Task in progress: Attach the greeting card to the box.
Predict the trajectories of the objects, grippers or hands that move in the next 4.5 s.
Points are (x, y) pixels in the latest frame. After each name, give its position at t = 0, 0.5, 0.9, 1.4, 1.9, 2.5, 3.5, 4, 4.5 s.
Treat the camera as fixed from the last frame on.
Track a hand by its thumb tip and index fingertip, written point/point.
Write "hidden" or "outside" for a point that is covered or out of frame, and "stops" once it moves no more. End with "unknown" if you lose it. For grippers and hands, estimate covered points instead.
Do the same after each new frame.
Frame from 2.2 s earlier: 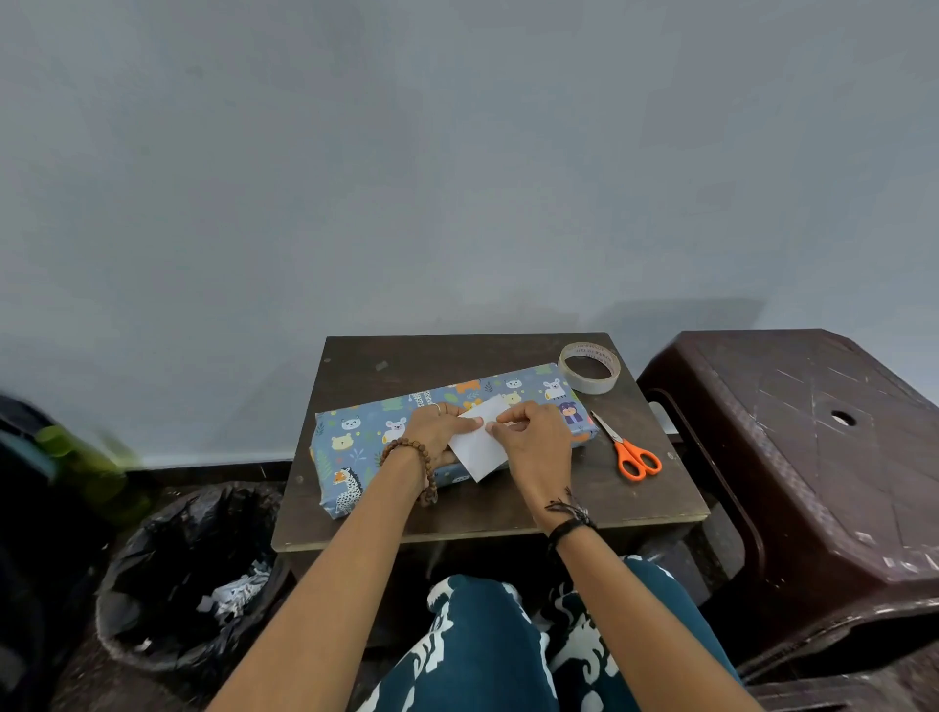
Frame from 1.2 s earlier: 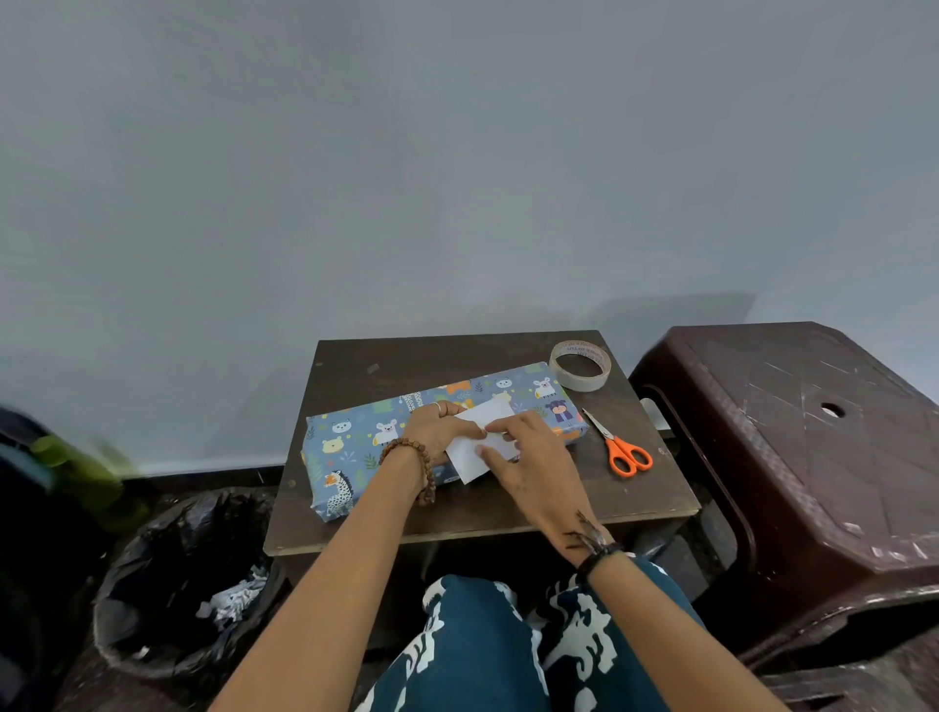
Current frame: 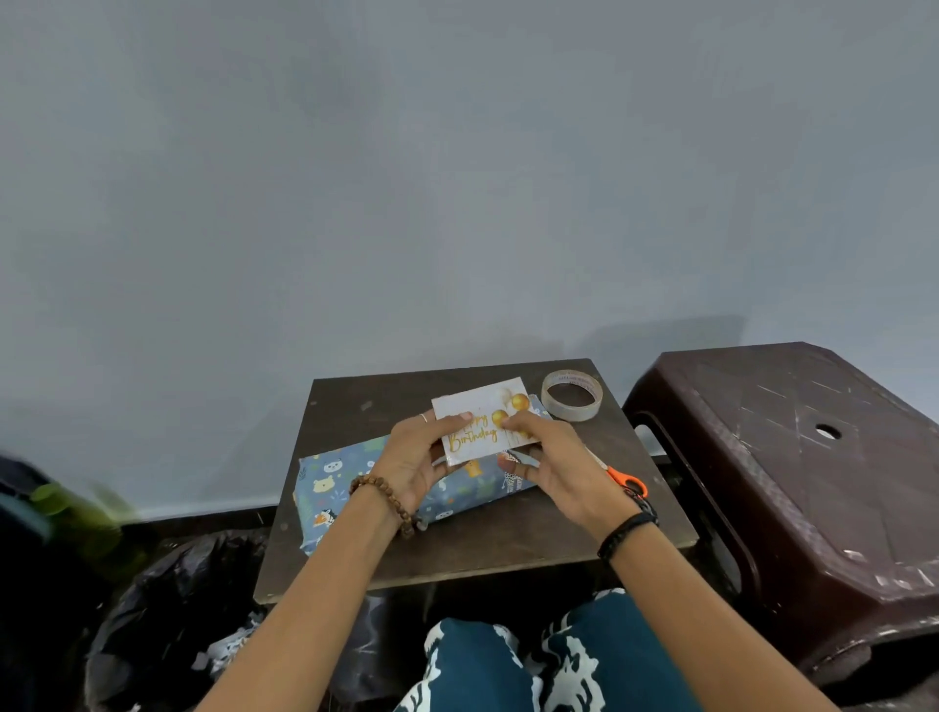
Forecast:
white birthday greeting card: (484, 420) (451, 430) (443, 436) (444, 435) (442, 440) (448, 450) stops
left hand: (472, 420)/(472, 414) (446, 441)/(442, 426) (436, 438)/(428, 427) (439, 437)/(429, 426) (434, 441)/(419, 424) (439, 444)/(410, 431) (434, 462)/(423, 425) (439, 475)/(422, 428) (439, 479)/(419, 429)
right hand: (496, 422)/(493, 421) (462, 428)/(457, 428) (456, 431)/(453, 432) (457, 430)/(456, 429) (446, 433)/(453, 433) (450, 440)/(484, 441) (465, 440)/(475, 415) (449, 483)/(468, 467) (460, 475)/(463, 468)

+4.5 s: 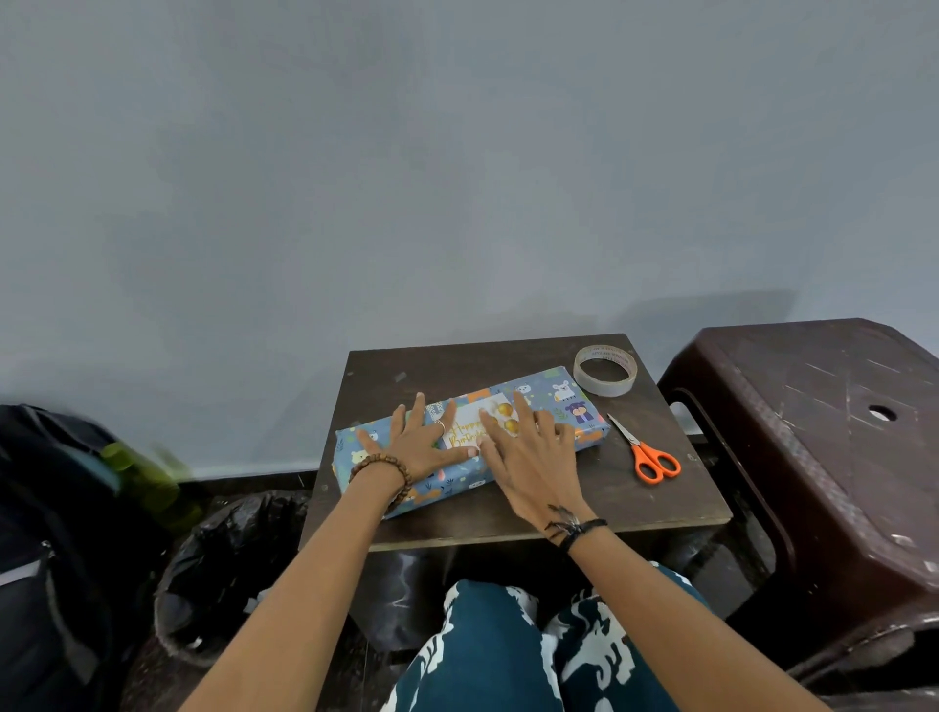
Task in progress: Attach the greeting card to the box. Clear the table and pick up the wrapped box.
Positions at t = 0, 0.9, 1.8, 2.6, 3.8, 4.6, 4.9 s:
white birthday greeting card: (474, 426) (495, 414) stops
box wrapped in blue animal paper: (467, 442) (488, 428) (473, 429) stops
orange-handled scissors: (646, 454) (646, 454) (656, 452) (812, 384) (806, 400) stops
roll of clear tape: (605, 370) (605, 370) (605, 370) (605, 370) (710, 339) (877, 433) (877, 434)
left hand: (470, 448)/(451, 400) (393, 423)/(368, 419) (635, 475)/(630, 459) (772, 377)/(772, 372) (685, 336)/(678, 319) (820, 398)/(835, 395) (712, 434)/(716, 438)
right hand: (491, 445)/(494, 439) (583, 417)/(606, 403) (662, 460)/(667, 459) (815, 389)/(824, 391) (714, 356)/(729, 350) (863, 445)/outside (740, 415)/(743, 392)

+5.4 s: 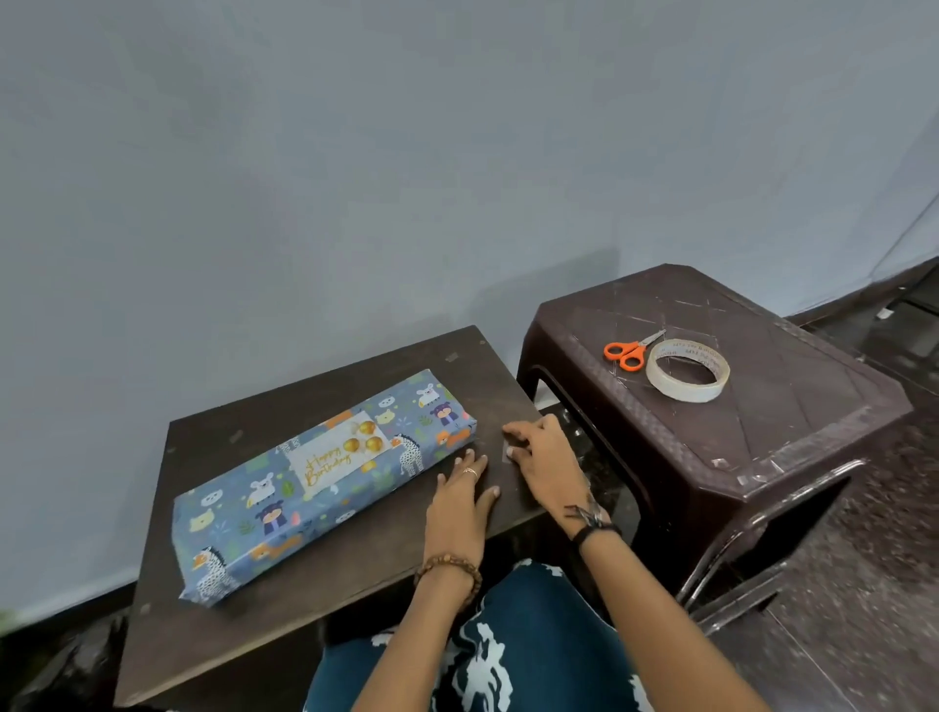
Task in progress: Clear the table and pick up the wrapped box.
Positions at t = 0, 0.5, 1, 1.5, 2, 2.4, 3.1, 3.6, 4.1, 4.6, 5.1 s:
small scrap of clear tape: hidden hidden hidden hidden hidden (485, 374) (417, 352) (418, 357) (417, 357) (418, 358) (306, 369)
left hand: (493, 478)/(483, 442) (495, 483)/(492, 449) (514, 447)/(501, 441) (504, 431)/(493, 437) (500, 449)/(499, 448) (477, 362)/(474, 373) (405, 348)/(411, 356) (405, 352)/(410, 359) (405, 352)/(410, 359) (405, 352)/(410, 359) (306, 364)/(308, 373)
right hand: (511, 448)/(504, 426) (515, 443)/(499, 435) (534, 451)/(526, 438) (534, 450)/(529, 432) (536, 451)/(527, 431) (536, 452)/(526, 433) (453, 354)/(456, 344) (452, 357)/(454, 350) (464, 360)/(458, 349) (459, 344)/(456, 351) (455, 316)/(441, 319)

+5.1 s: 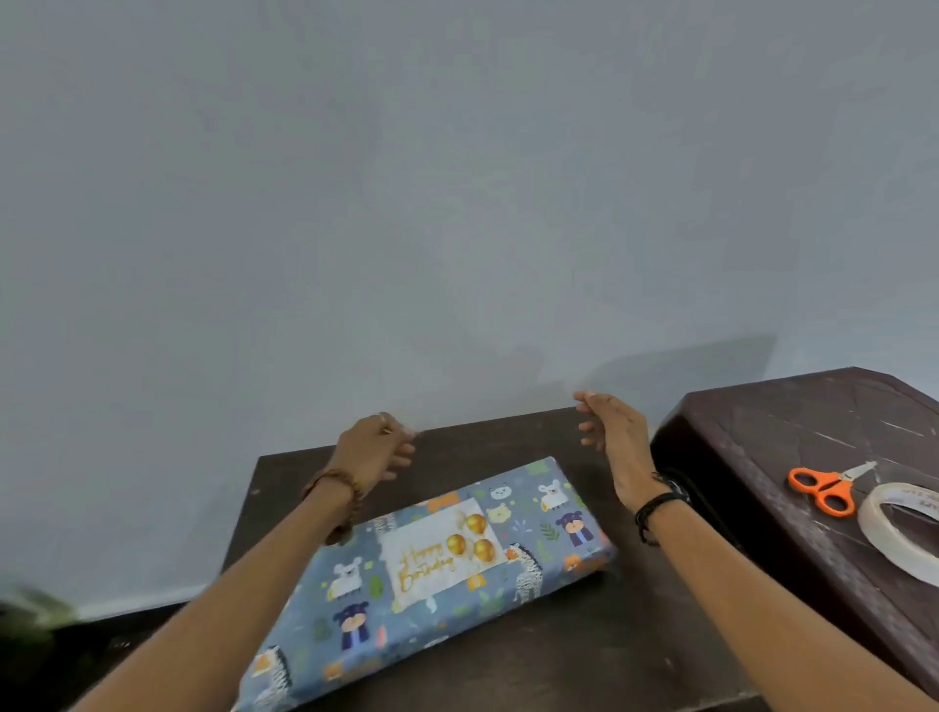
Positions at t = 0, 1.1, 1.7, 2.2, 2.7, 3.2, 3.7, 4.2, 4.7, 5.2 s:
white birthday greeting card: (442, 549) (442, 549) (442, 549) (442, 549) (442, 549) (442, 549) (444, 358) (473, 383) (476, 497) (471, 516)
box wrapped in blue animal paper: (427, 577) (427, 577) (427, 577) (427, 577) (427, 577) (427, 577) (427, 395) (455, 417) (468, 518) (467, 542)
small scrap of clear tape: (411, 432) (294, 511) (290, 514) (293, 512) (296, 500) (175, 582) (151, 355) (208, 349) (310, 481) (193, 588)
left hand: (412, 425)/(412, 437) (280, 503)/(262, 483) (271, 508)/(261, 485) (276, 501)/(264, 484) (282, 501)/(273, 489) (190, 591)/(248, 564) (155, 364)/(278, 389) (210, 360)/(313, 383) (309, 484)/(350, 495) (187, 590)/(216, 583)
right hand: (588, 396)/(572, 398) (344, 479)/(319, 453) (344, 472)/(318, 452) (328, 476)/(319, 445) (335, 450)/(334, 424) (601, 492)/(643, 475) (601, 338)/(685, 299) (616, 375)/(696, 346) (590, 484)/(646, 454) (304, 564)/(279, 501)

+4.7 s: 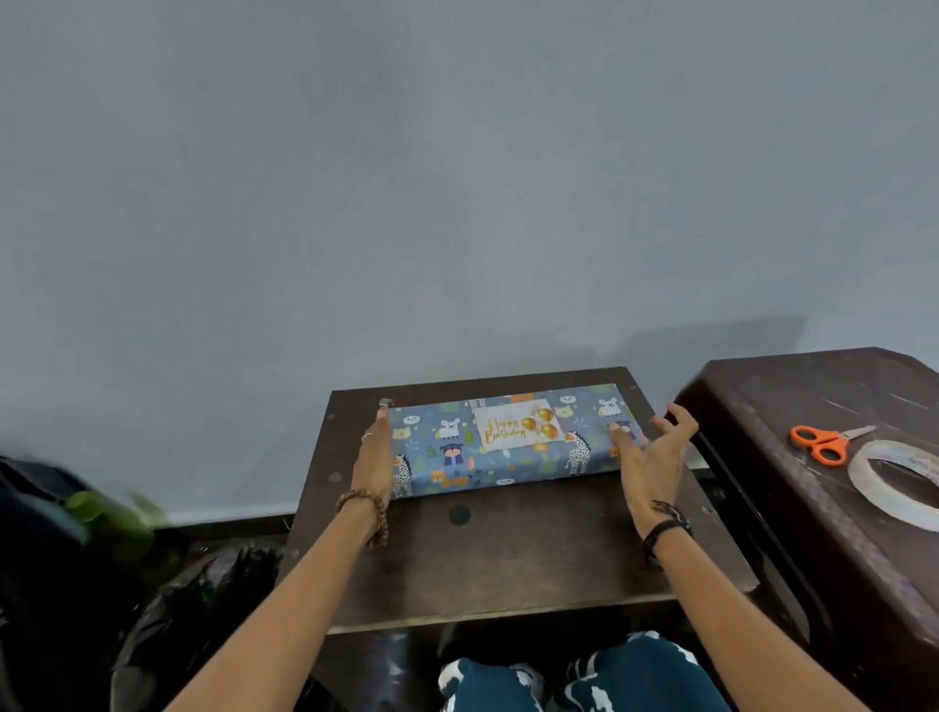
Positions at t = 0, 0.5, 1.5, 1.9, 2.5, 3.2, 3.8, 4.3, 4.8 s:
box wrapped in blue animal paper: (511, 439) (514, 458) stops
small scrap of clear tape: (384, 404) (297, 474) (300, 482) (301, 480) (303, 480) (306, 479) (315, 481) (428, 451) (515, 432)
left hand: (385, 404)/(413, 419) (295, 473)/(312, 473) (293, 492)/(308, 481) (294, 491)/(308, 481) (295, 489)/(309, 481) (296, 489)/(309, 478) (305, 485)/(315, 480) (419, 457)/(427, 455) (510, 437)/(522, 438)
right hand: (614, 424)/(665, 404) (384, 460)/(366, 412) (352, 453)/(336, 469) (334, 467)/(332, 448) (323, 466)/(318, 441) (322, 468)/(331, 468) (326, 427)/(328, 432) (432, 446)/(435, 446) (522, 431)/(532, 430)

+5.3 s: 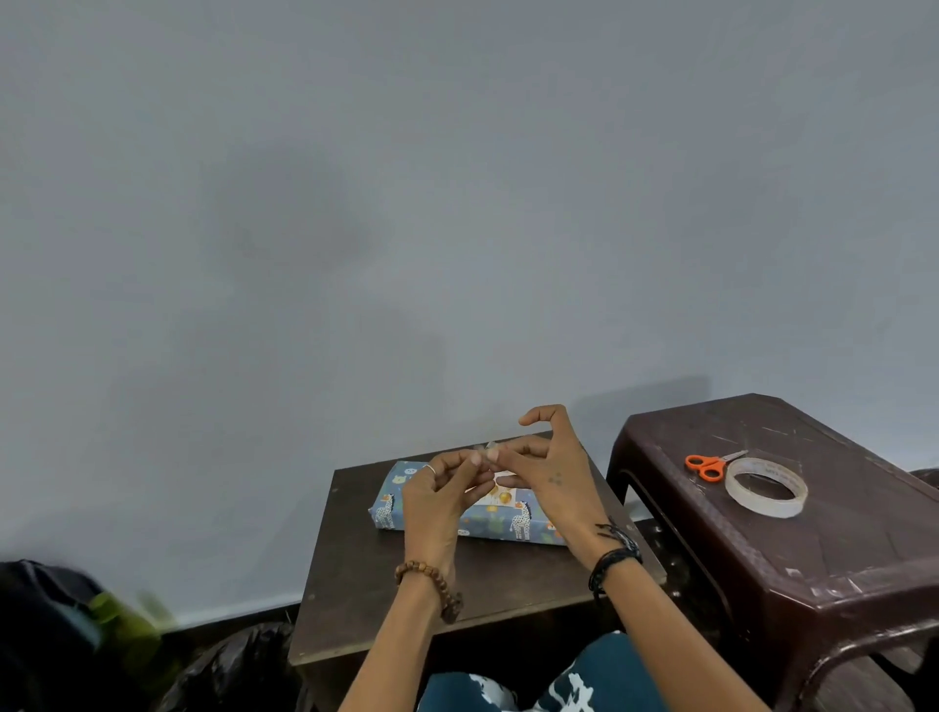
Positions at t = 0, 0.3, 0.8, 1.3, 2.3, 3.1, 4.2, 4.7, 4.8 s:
left hand: (474, 455)/(482, 456) (489, 453)/(494, 444) (478, 434)/(483, 435) (474, 442)/(462, 400) (464, 434)/(469, 431) (474, 438)/(481, 442) (488, 450)/(509, 452) (505, 445)/(523, 443) (500, 455)/(515, 449)
right hand: (487, 447)/(516, 419) (494, 449)/(526, 413) (495, 430)/(524, 390) (482, 443)/(516, 397) (495, 422)/(518, 397) (483, 442)/(516, 405) (511, 439)/(501, 431) (509, 438)/(516, 422) (503, 448)/(529, 415)

